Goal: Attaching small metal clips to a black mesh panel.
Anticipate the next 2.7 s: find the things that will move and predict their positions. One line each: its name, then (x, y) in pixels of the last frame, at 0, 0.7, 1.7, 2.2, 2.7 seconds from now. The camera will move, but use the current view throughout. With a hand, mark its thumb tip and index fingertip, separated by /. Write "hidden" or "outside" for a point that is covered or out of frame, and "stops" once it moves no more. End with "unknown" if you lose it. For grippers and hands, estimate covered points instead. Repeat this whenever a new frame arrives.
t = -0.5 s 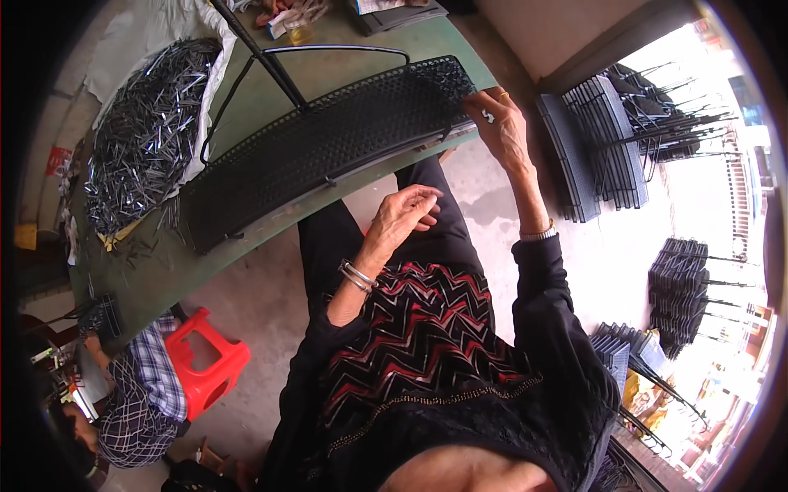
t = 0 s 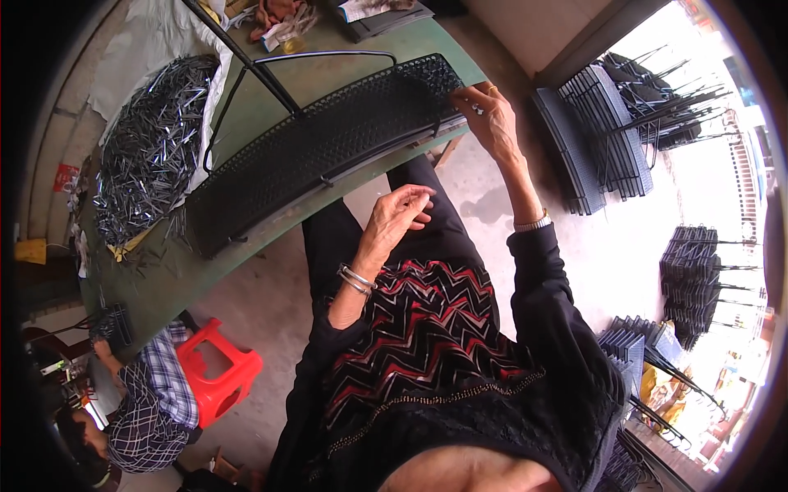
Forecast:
small metal clip: (477, 108) hidden (460, 102) (460, 99) hidden
right hand: (456, 103)/(453, 93) (470, 96)/(468, 89) (462, 102)/(462, 98) (466, 93)/(472, 90) (464, 97)/(475, 98)

